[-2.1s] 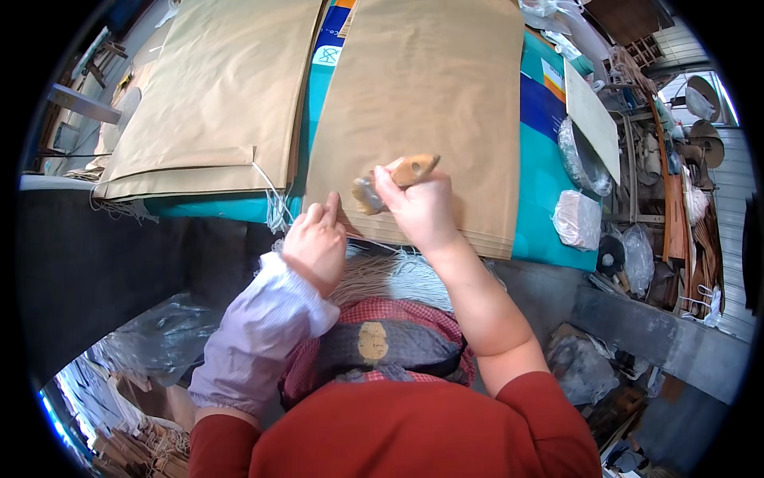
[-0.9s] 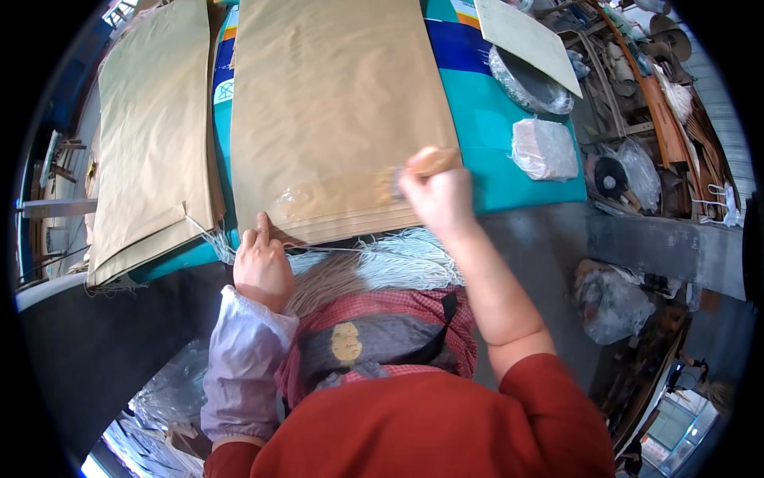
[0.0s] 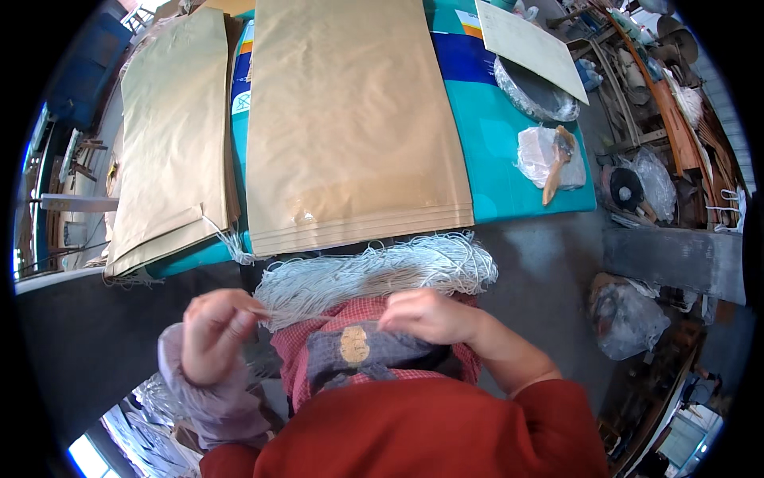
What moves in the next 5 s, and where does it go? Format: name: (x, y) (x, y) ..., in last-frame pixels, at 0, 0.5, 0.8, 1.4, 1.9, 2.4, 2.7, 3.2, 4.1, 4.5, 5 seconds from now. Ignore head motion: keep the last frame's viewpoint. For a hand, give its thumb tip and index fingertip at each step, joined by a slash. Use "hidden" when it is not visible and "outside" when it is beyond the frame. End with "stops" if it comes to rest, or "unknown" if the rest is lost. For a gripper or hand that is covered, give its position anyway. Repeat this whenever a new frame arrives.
wooden-handled glue brush: (557, 161) (557, 161) (557, 161) (557, 161) (557, 161) (557, 161) (557, 161) (557, 161) (561, 164) (563, 101) (572, 87)
brown paper sack: (349, 102) (349, 102) (349, 102) (343, 96) (337, 96) (342, 93) (346, 104) (170, 134) (173, 142) stops
white string: (322, 318) (366, 191) (372, 193) (332, 200) (457, 188) (373, 183) (320, 183) (241, 187) hidden hidden hidden
left hand: (256, 317)/(259, 316) (270, 213)/(269, 205) (269, 213)/(272, 204) (281, 224)/(283, 207) (340, 237)/(319, 189) (266, 213)/(253, 187) (279, 225)/(279, 233) (118, 256)/(120, 258) (268, 217)/(250, 188) (278, 228)/(273, 198) (260, 241)/(264, 222)
right hand: (391, 321)/(379, 315) (458, 187)/(463, 186) (456, 196)/(473, 190) (433, 187)/(434, 183) (344, 229)/(353, 180) (451, 178)/(451, 157) (486, 187)/(479, 172) (258, 181)/(254, 167) (562, 179)/(558, 158) (560, 92)/(563, 101) (571, 78)/(575, 90)

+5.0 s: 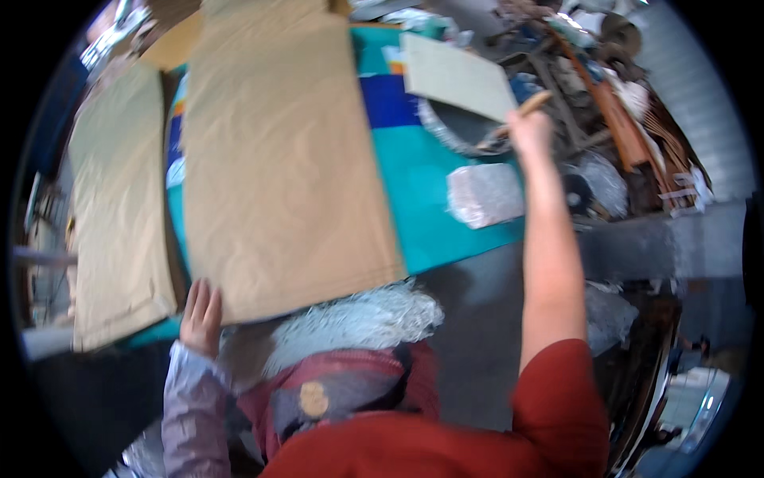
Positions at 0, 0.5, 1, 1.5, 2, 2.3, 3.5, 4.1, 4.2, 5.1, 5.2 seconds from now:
wooden-handled glue brush: (511, 122) (273, 290) (247, 286) (377, 241) (493, 208) stops
brown paper sack: (281, 167) (281, 167) (281, 167) (281, 167) (281, 167) (281, 167) (281, 167) (279, 161) (280, 162) (283, 159) (283, 151)
white string: hidden hidden (259, 327) (280, 316) (279, 329) (274, 395) (316, 260) hidden hidden hidden hidden
left hand: (213, 308)/(214, 290) (269, 371)/(267, 368) (237, 338)/(234, 329) (239, 329)/(237, 317) (238, 364)/(235, 365) (208, 391)/(205, 390) (220, 294)/(232, 276) (226, 291)/(226, 280) (225, 276)/(222, 274) (226, 279)/(207, 255) (222, 281)/(198, 259)
right hand: (509, 113)/(515, 123) (273, 301)/(264, 283) (240, 289)/(241, 286) (365, 236)/(375, 239) (496, 231)/(486, 211) (349, 383)/(334, 376) (391, 259)/(417, 251) (370, 247)/(374, 245) (365, 239)/(373, 240) (384, 244)/(391, 219) (404, 233)/(407, 212)

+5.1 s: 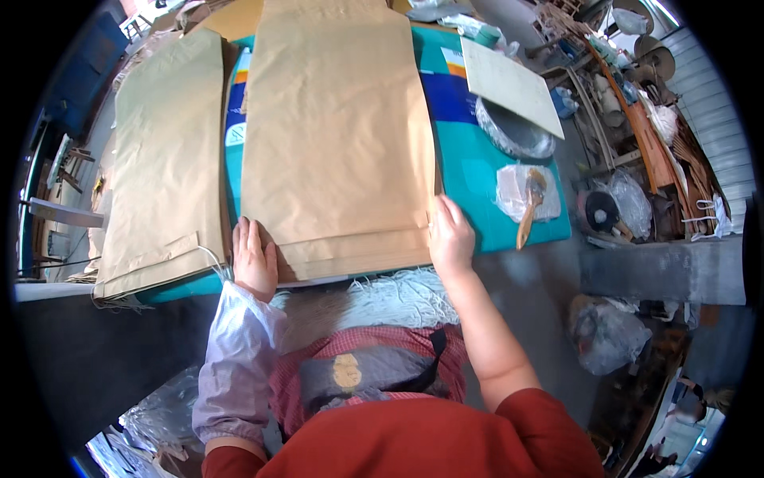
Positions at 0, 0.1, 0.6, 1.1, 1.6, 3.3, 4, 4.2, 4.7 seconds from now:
wooden-handled glue brush: (530, 206) (530, 206) (530, 206) (530, 206) (531, 205) (335, 242) (446, 218) (466, 201) (527, 196)
brown paper sack: (337, 137) (338, 129) (233, 140) (151, 165) (167, 171) stops
white string: hidden hidden (353, 242) (214, 249) (208, 255) (208, 255) (208, 255) (208, 255) hidden
left hand: (268, 246)/(252, 220) (265, 247)/(243, 222) (160, 268)/(168, 273) (97, 262)/(83, 246) (262, 245)/(243, 215) (298, 304)/(292, 293) (293, 307)/(290, 296) (287, 309)/(285, 303) (296, 369)/(295, 365)
right hand: (430, 226)/(439, 202) (451, 216)/(454, 197) (366, 205)/(364, 188) (219, 263)/(233, 223) (537, 221)/(526, 198) (327, 249)/(324, 242) (437, 216)/(445, 220) (469, 195)/(467, 195) (396, 327)/(386, 317)

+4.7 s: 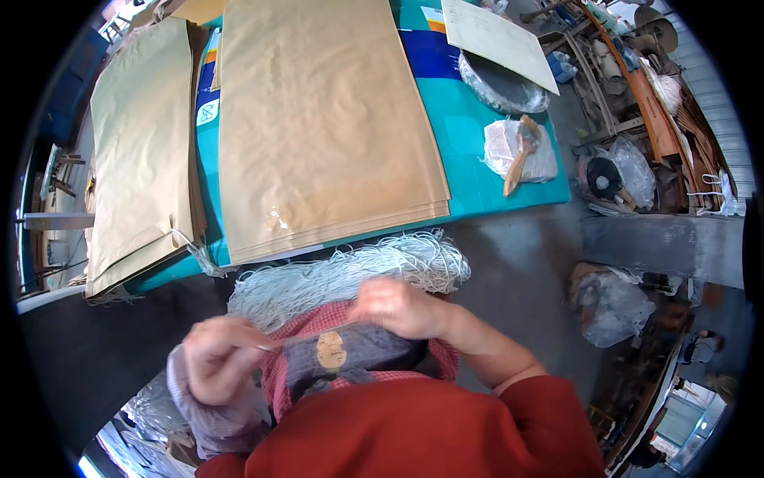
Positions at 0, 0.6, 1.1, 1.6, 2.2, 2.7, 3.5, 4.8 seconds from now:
wooden-handled glue brush: (521, 153) (521, 153) (521, 153) (521, 153) (521, 153) (521, 153) (521, 153) (373, 213)
brown paper sack: (320, 114) (320, 114) (320, 114) (310, 103) (318, 105) (315, 93) (137, 160) (136, 179)
white string: (313, 333) (345, 201) (346, 203) hidden hidden hidden (256, 217) (223, 235)
left hand: (260, 350)/(258, 345) (251, 229)/(249, 227) (256, 233)/(256, 222) (259, 224)/(255, 216) (281, 237)/(237, 204) (267, 230)/(235, 204) (102, 282)/(107, 286) (273, 301)/(271, 294)
right hand: (375, 299)/(363, 288) (430, 184)/(433, 181) (424, 193)/(442, 185) (406, 177)/(413, 176) (401, 195)/(435, 158) (425, 171)/(438, 148) (247, 187)/(245, 165) (370, 202)/(366, 206)

